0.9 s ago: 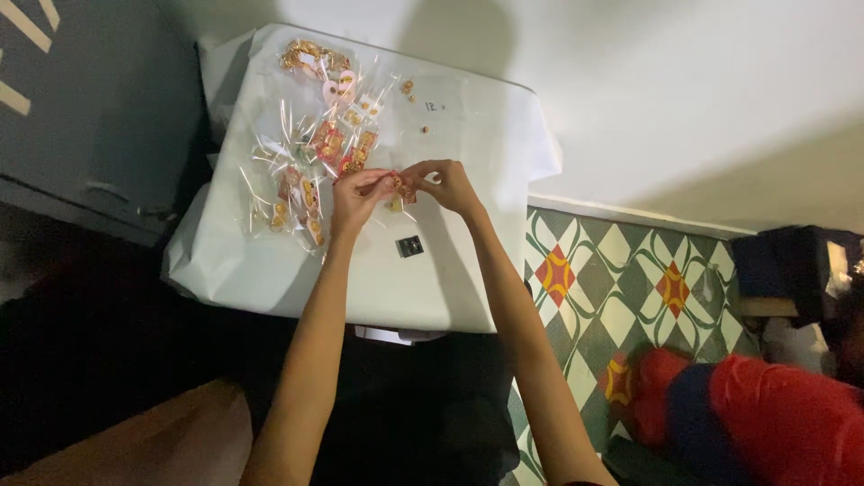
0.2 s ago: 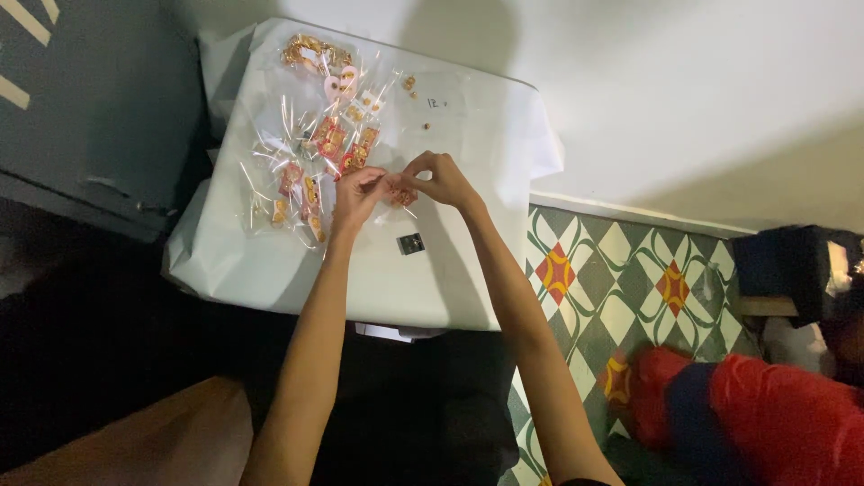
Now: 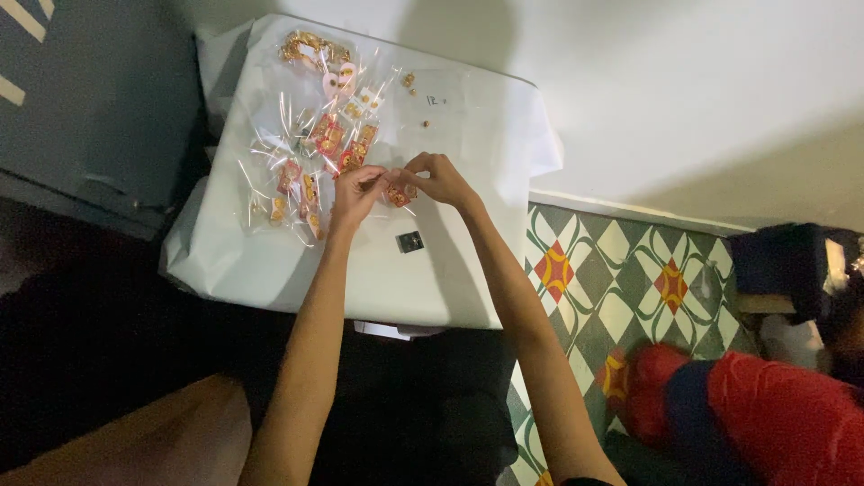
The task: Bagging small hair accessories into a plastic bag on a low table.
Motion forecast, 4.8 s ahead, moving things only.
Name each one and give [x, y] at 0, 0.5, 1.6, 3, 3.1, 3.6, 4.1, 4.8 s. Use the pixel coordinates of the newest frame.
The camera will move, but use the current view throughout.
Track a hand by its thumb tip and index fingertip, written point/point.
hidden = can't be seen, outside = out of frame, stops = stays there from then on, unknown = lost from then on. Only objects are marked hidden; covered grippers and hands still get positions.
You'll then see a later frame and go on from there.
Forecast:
small clear bag with red and gold hair accessory: [396, 189] [395, 188] [391, 191] [390, 180] [390, 171] [388, 166] [388, 169] [378, 174]
left hand: [392, 178]/[392, 174] [392, 180]/[393, 176] [389, 178]/[389, 177] [391, 173]/[387, 165] [404, 184]/[386, 158] [399, 189]/[383, 151] [402, 192]/[384, 152] [403, 191]/[388, 156]

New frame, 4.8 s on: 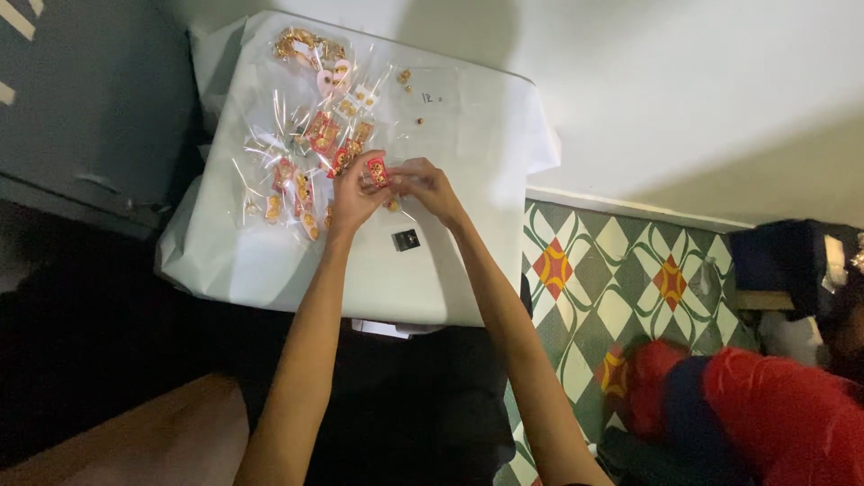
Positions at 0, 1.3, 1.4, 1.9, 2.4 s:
small clear bag with red and gold hair accessory: [377, 170] [380, 167] [376, 168] [438, 164] [435, 179]
left hand: [402, 187]/[386, 152] [394, 176]/[376, 158] [392, 173]/[374, 158] [384, 171]/[367, 156] [392, 176]/[385, 184]
right hand: [391, 182]/[389, 170] [407, 163]/[421, 159] [405, 163]/[422, 141] [451, 145]/[459, 124] [444, 147]/[461, 117]

